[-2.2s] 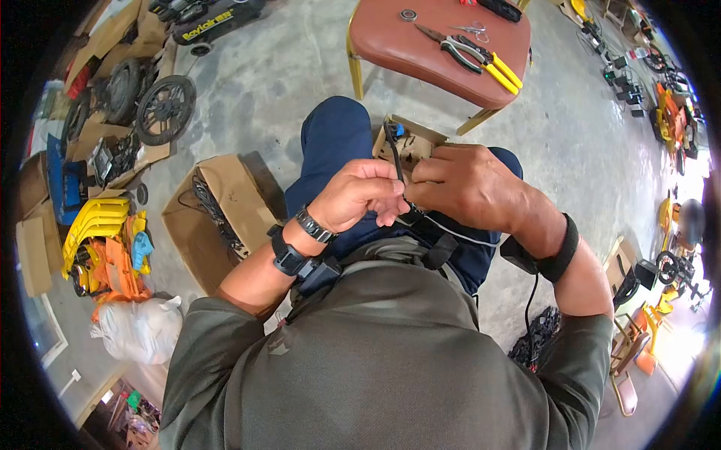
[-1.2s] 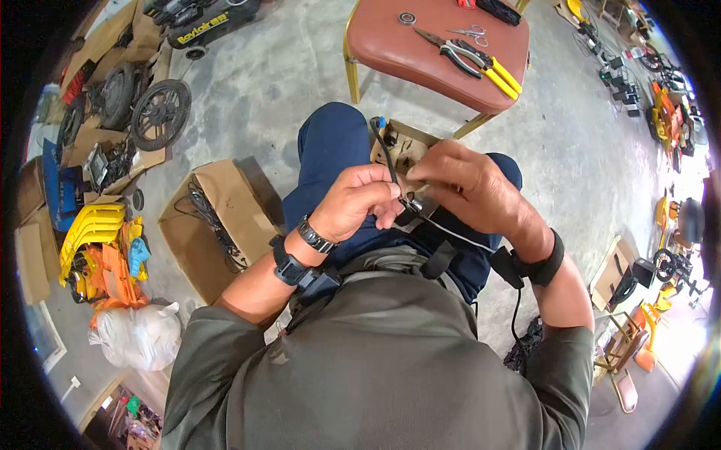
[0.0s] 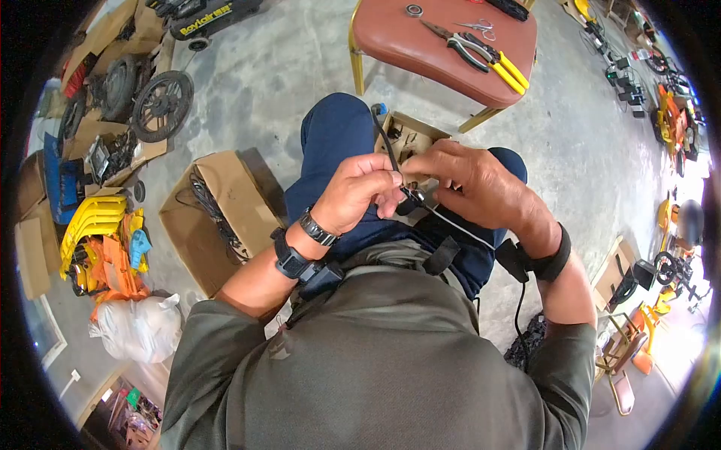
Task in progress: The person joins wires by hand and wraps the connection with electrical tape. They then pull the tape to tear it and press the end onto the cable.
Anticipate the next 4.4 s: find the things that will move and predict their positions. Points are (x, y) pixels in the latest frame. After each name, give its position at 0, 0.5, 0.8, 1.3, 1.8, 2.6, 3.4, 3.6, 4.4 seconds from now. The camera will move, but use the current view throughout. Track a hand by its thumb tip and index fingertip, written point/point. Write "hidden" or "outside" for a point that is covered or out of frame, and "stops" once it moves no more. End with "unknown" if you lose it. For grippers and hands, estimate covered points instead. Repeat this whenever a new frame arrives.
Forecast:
left hand: (395, 176)/(394, 183) (395, 183)/(396, 192) (400, 183)/(399, 190) (400, 173)/(400, 182) (402, 191)/(401, 189) (407, 186)/(399, 180) (404, 201)/(407, 186) (406, 187)/(402, 179) (400, 195)/(404, 182)
right hand: (438, 191)/(420, 178) (431, 204)/(426, 194) (422, 190)/(427, 186) (434, 193)/(417, 182) (430, 202)/(427, 188) (424, 172)/(425, 174) (437, 200)/(430, 195) (425, 179)/(425, 174) (432, 189)/(421, 180)

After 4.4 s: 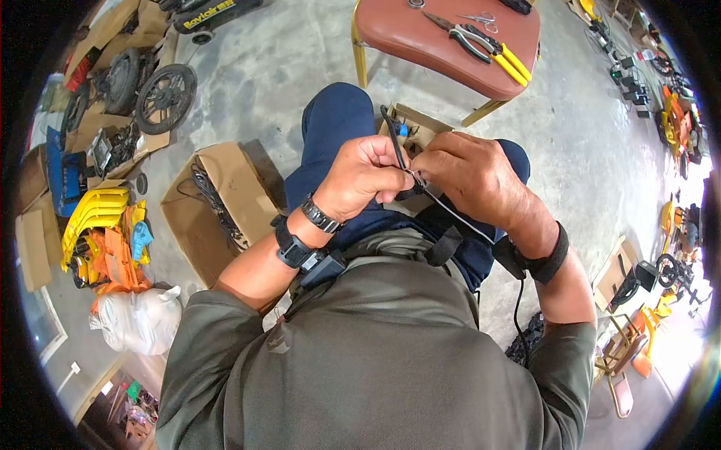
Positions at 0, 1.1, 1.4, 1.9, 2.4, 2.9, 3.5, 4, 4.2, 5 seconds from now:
left hand: (401, 182)/(405, 168) (408, 185)/(408, 172) (405, 187)/(407, 173) (404, 183)/(405, 169) (403, 179)/(404, 163) (409, 176)/(411, 160) (409, 178)/(416, 159) (406, 181)/(415, 156) (405, 180)/(411, 156) (402, 168)/(402, 156)
right hand: (433, 175)/(422, 166) (432, 175)/(423, 163) (431, 182)/(427, 175) (437, 169)/(425, 157) (432, 173)/(429, 165) (426, 178)/(419, 161) (415, 158)/(421, 156) (420, 162)/(426, 163) (421, 164)/(426, 166) (420, 183)/(422, 174)

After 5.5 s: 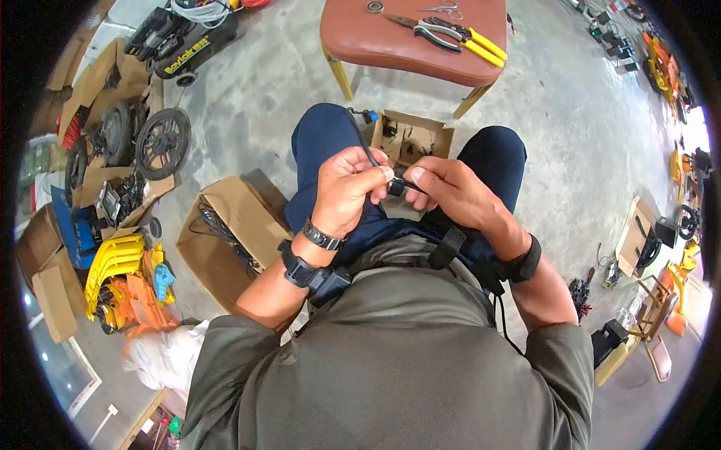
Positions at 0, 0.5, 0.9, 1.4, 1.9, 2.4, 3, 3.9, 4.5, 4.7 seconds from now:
black cable with blue connector: (398, 180) (400, 168) (421, 147) (455, 133) (417, 167) (399, 168) (396, 163) (410, 139) (414, 147) (415, 147)
black electrical tape roll: (397, 188) (405, 183) (428, 161) (447, 146) (405, 135) (395, 132) (406, 139) (409, 168) (413, 185) (416, 191)
left hand: (387, 168)/(386, 159) (382, 162)/(369, 144) (405, 154)/(408, 147) (437, 136)/(449, 126) (399, 178)/(404, 163) (386, 173)/(388, 164) (386, 165)/(384, 157) (393, 144)/(402, 131) (395, 153)/(404, 139) (399, 151)/(406, 139)
right hand: (411, 176)/(407, 186) (413, 170)/(420, 187) (444, 144)/(438, 158) (472, 124)/(449, 118) (407, 140)/(397, 114) (401, 140)/(392, 114) (408, 160)/(406, 119) (432, 169)/(413, 160) (409, 155)/(400, 160) (409, 159)/(404, 165)

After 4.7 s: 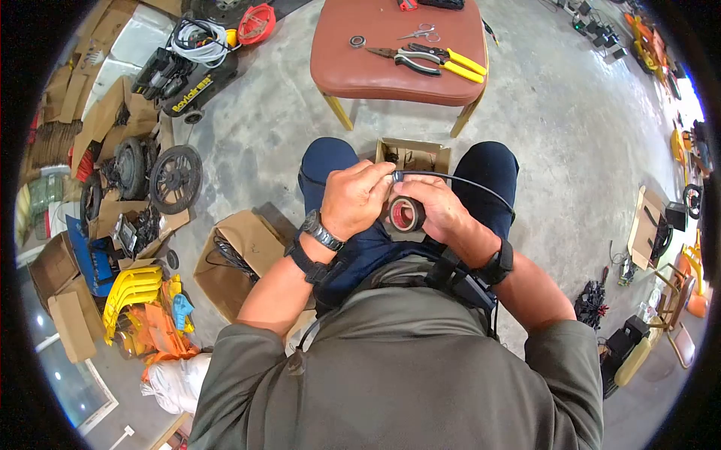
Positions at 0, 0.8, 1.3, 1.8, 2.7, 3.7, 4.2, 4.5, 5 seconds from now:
black cable with blue connector: (400, 173) (385, 188) (387, 193) (391, 195) (376, 194) (368, 190) (380, 179) (380, 184) (387, 191)
black electrical tape roll: (406, 214) (392, 211) hidden hidden (371, 166) (368, 169) (376, 212) (380, 223) (376, 216)
left hand: (386, 179)/(391, 167) (390, 200)/(395, 191) (383, 196)/(382, 191) (388, 197)/(389, 188) (374, 199)/(368, 186) (375, 193)/(369, 189) (372, 186)/(376, 165) (369, 195)/(378, 175) (380, 197)/(381, 186)
right hand: (397, 185)/(392, 191) (386, 196)/(382, 197) (406, 254)/(400, 245) (389, 184)/(384, 186) (375, 169)/(367, 148) (378, 186)/(365, 149) (397, 240)/(377, 188) (396, 246)/(381, 204) (395, 251)/(383, 222)

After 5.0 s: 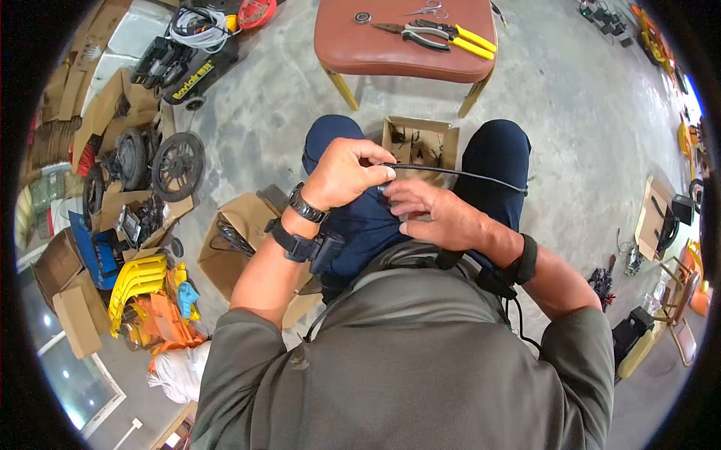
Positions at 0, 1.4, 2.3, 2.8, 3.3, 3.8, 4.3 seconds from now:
black cable with blue connector: (397, 166) (397, 176) (375, 168) (382, 169) (383, 171) (376, 167) (387, 158)
black electrical tape roll: (385, 192) (392, 160) (379, 149) (375, 146) (373, 140) (374, 147) (375, 185)
left hand: (389, 172)/(390, 162) (395, 184)/(393, 168) (369, 174)/(362, 162) (373, 178)/(366, 171) (375, 181)/(368, 175) (374, 175)/(370, 169) (374, 169)/(383, 153)
right hand: (406, 229)/(392, 198) (409, 176)/(415, 184) (382, 154)/(391, 163) (382, 154)/(390, 156) (379, 148)/(382, 146) (384, 168)/(383, 155) (398, 206)/(383, 195)

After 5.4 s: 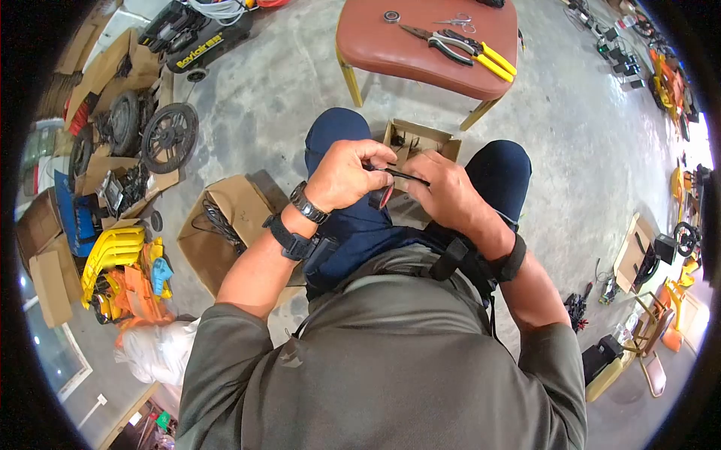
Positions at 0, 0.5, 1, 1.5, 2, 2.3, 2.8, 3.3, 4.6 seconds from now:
black electrical tape roll: (382, 197) (388, 157) (389, 160) (390, 159) (385, 153) (383, 150) (388, 151) (397, 186) (380, 210)
left hand: (388, 178)/(390, 161) (384, 181)/(390, 168) (385, 183)/(394, 170) (379, 186)/(376, 176) (385, 182)/(380, 177) (387, 185)/(380, 181) (390, 181)/(381, 177) (385, 175)/(395, 160) (397, 192)/(401, 168)
right hand: (408, 187)/(407, 172) (411, 185)/(412, 177) (404, 166)/(408, 178) (393, 165)/(400, 172) (391, 160)/(395, 162) (388, 155)/(392, 152) (396, 170)/(401, 164) (403, 215)/(405, 203) (406, 195)/(404, 179)

